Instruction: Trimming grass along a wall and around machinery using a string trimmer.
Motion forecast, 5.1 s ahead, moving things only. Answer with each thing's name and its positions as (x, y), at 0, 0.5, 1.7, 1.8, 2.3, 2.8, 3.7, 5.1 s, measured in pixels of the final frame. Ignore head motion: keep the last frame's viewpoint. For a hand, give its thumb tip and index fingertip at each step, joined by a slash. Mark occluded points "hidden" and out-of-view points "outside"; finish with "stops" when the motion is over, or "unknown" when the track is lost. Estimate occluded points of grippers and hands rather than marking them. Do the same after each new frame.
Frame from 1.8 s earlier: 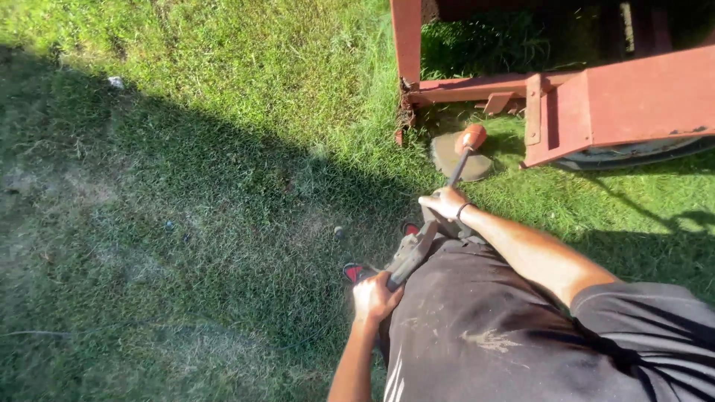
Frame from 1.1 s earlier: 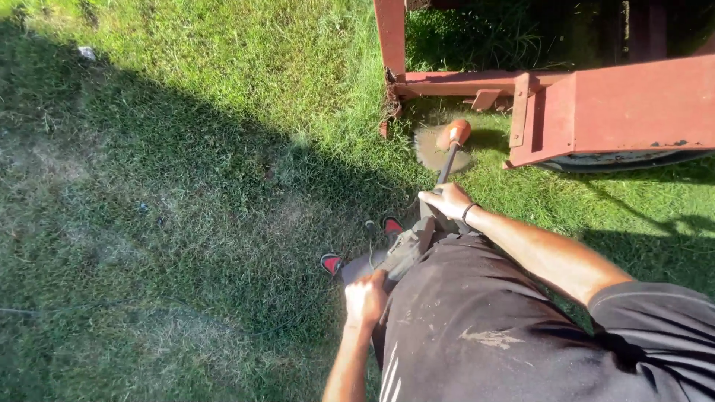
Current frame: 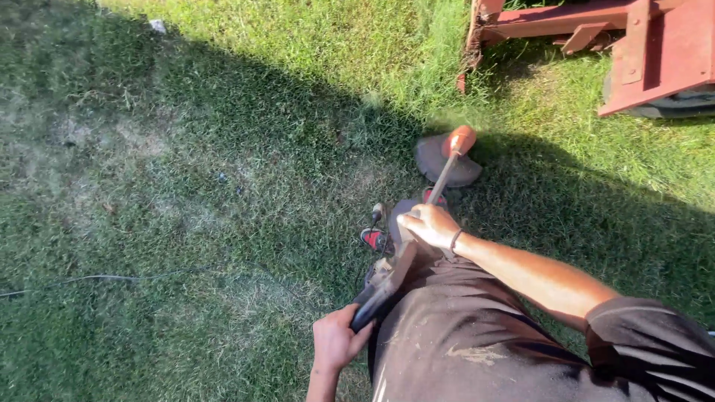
orange and black string trimmer: (422, 217) (333, 177) outside outside outside outside outside outside
left hand: (374, 324)/(364, 314) (298, 290)/(288, 284) (202, 51)/(194, 48) (197, 35)/(192, 30) outside (188, 3)/outside outside outside
right hand: (401, 218)/(412, 215) (313, 186)/(329, 194) outside outside outside outside outside outside

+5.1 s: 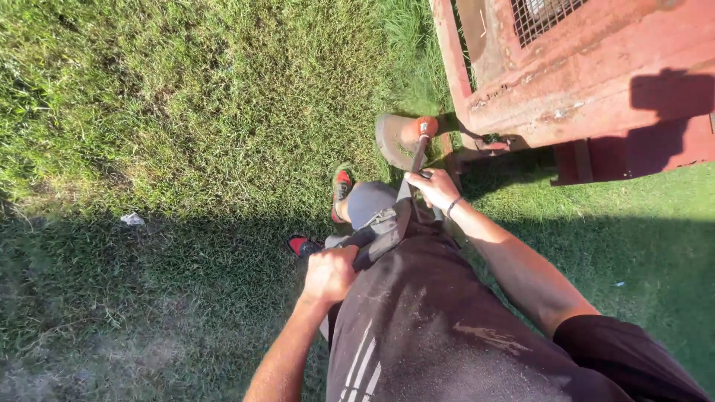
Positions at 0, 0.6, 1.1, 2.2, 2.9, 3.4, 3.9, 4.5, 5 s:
orange and black string trimmer: (406, 192) (402, 71) (383, 18) outside outside outside outside outside outside
left hand: (362, 273)/(348, 267) (367, 156)/(353, 149) (340, 114)/(330, 94) outside outside outside outside outside outside
right hand: (409, 178)/(419, 187) (403, 65)/(414, 78) (383, 8)/(395, 24) outside outside outside outside outside outside

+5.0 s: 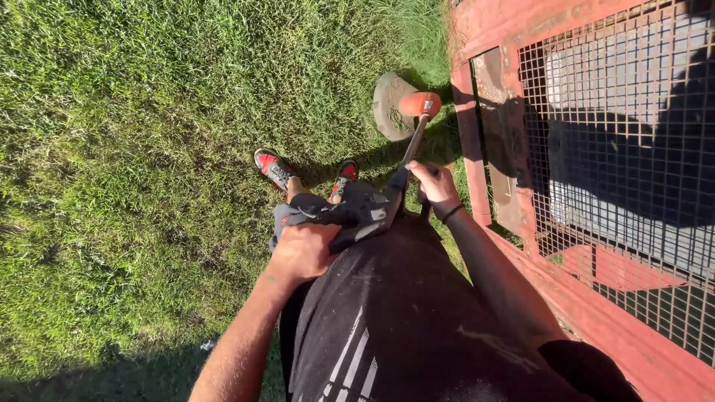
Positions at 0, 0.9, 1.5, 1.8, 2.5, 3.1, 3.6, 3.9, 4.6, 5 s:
orange and black string trimmer: (398, 182) (391, 180) (361, 117) (357, 45) outside outside outside outside outside outside
left hand: (335, 262)/(325, 249) (326, 245)/(312, 234) (284, 201)/(271, 193) (273, 144)/(266, 130) outside outside outside outside outside outside
right hand: (410, 164)/(416, 177) (408, 161)/(414, 171) (377, 105)/(383, 125) (367, 32)/(374, 52) outside outside outside outside outside outside

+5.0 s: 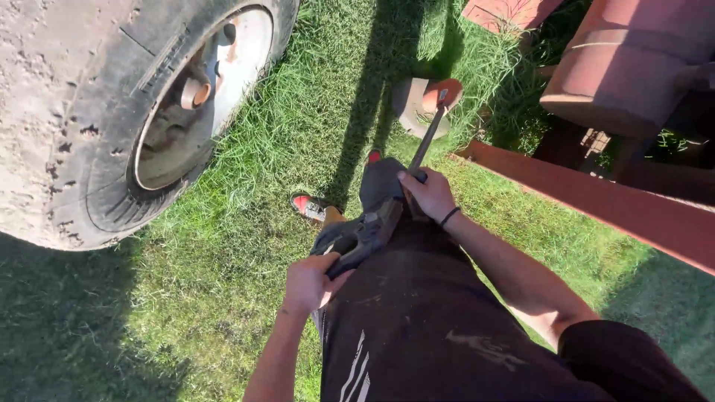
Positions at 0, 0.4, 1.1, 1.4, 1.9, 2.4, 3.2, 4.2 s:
orange and black string trimmer: (402, 190) (421, 155) (441, 116) (448, 112) (461, 112) (464, 98) (411, 44) (411, 28)
left hand: (352, 275)/(342, 260) (376, 240)/(363, 232) (410, 206)/(396, 200) (415, 194)/(401, 187) (414, 194)/(402, 190) (409, 176)/(392, 169) (314, 84)/(297, 77) (309, 39)/(302, 43)
right hand: (398, 174)/(412, 185) (418, 142)/(430, 152) (434, 101)/(448, 112) (442, 102)/(451, 113) (457, 101)/(464, 117) (461, 86)/(464, 103) (406, 34)/(402, 50) (407, 17)/(405, 40)

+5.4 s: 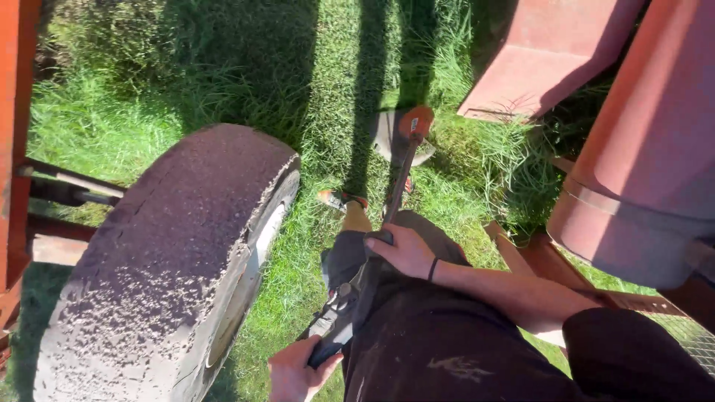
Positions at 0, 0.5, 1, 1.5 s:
orange and black string trimmer: (385, 229) (361, 194) (381, 140) (407, 84)
left hand: (340, 351)/(326, 348) (311, 297)/(301, 297) (314, 242)/(311, 248) (352, 207)/(351, 207)
right hand: (367, 239)/(380, 244) (351, 191)/(360, 190) (368, 137)/(377, 141) (396, 72)/(408, 89)

